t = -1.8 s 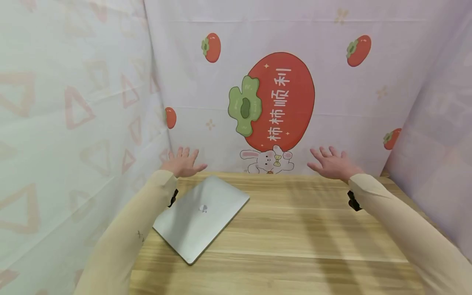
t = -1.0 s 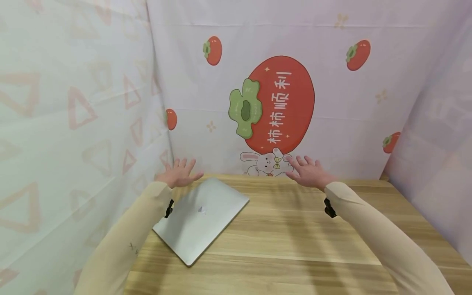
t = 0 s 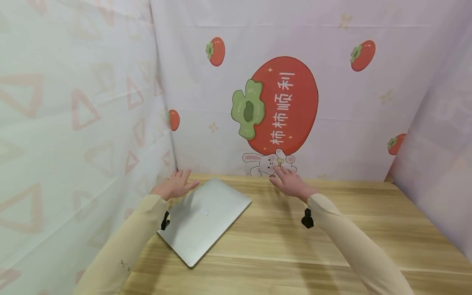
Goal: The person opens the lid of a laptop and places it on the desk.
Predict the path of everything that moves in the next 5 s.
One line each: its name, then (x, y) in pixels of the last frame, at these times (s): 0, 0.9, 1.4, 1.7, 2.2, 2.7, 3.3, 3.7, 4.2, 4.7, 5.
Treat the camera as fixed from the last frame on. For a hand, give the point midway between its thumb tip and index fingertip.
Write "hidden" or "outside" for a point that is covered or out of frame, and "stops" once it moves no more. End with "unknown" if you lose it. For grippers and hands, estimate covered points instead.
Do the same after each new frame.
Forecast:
left hand: (193, 177) (183, 185) (180, 191) (178, 194) (178, 201) (174, 208) (174, 216) (174, 216) stops
right hand: (272, 174) (258, 178) (249, 185) (244, 187) (241, 190) (238, 193) (237, 197) (237, 198) (239, 199) (241, 200) (243, 200)

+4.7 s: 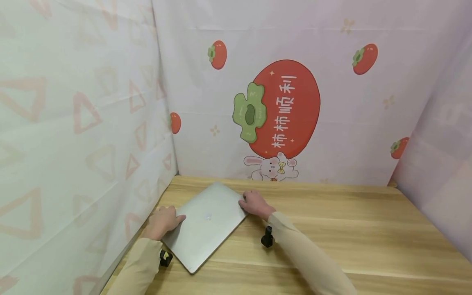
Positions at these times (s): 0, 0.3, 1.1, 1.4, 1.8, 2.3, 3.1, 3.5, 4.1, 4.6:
silver laptop: (206, 222) (208, 223) (210, 223) (211, 223) (212, 223) (216, 224) (219, 224) (221, 224) (224, 224) (226, 224)
left hand: (176, 218) (178, 217) (182, 218) (182, 218) (184, 217) (188, 217) (191, 212) (194, 212) (198, 212) (200, 213)
right hand: (242, 203) (244, 204) (247, 206) (248, 206) (250, 207) (253, 209) (257, 211) (260, 212) (263, 214) (267, 215)

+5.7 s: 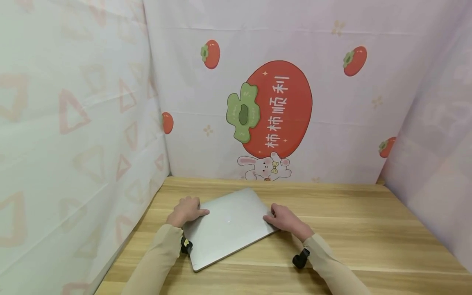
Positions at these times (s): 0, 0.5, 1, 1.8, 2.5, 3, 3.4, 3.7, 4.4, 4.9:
silver laptop: (228, 225) (231, 225) (234, 225) (240, 225) (245, 225) (248, 226) (249, 226) (251, 226) (257, 227) (259, 226)
left hand: (202, 212) (206, 212) (210, 211) (217, 210) (222, 209) (225, 208) (227, 208) (230, 207) (235, 208) (238, 207)
right hand: (268, 219) (272, 221) (276, 222) (281, 223) (287, 226) (289, 226) (291, 228) (293, 229) (298, 229) (301, 229)

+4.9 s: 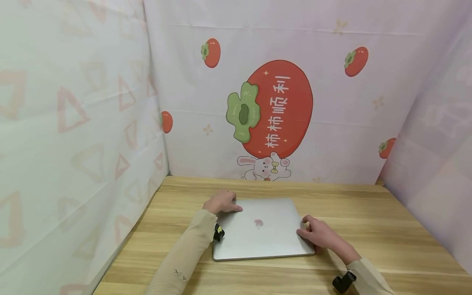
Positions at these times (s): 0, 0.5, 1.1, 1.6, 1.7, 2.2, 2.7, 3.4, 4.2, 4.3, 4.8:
left hand: (238, 208) (241, 207) (243, 208) (246, 208) (246, 208) (247, 208) (242, 207) (231, 212) (229, 227) (229, 228) (225, 239)
right hand: (301, 230) (304, 230) (306, 233) (308, 235) (309, 235) (310, 236) (307, 236) (292, 233) (266, 247) (264, 248) (260, 257)

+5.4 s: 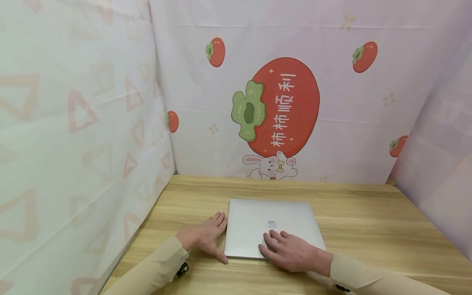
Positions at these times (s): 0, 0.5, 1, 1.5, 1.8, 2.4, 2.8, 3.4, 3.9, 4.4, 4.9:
right hand: (264, 255) (265, 254) (266, 255) (267, 254) (267, 254) (268, 255) (267, 252) (269, 245) (270, 237) (272, 232) (270, 226)

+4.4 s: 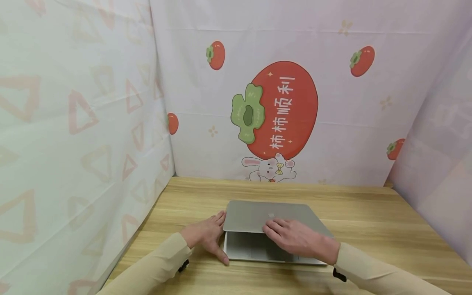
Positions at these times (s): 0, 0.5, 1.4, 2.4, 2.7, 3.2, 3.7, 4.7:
silver laptop: (274, 229) (274, 229) (273, 228) (274, 228) (273, 227) (273, 226) (272, 225) (272, 220)
right hand: (271, 234) (269, 228) (270, 220) (269, 213) (268, 209) (267, 203) (267, 197) (267, 184)

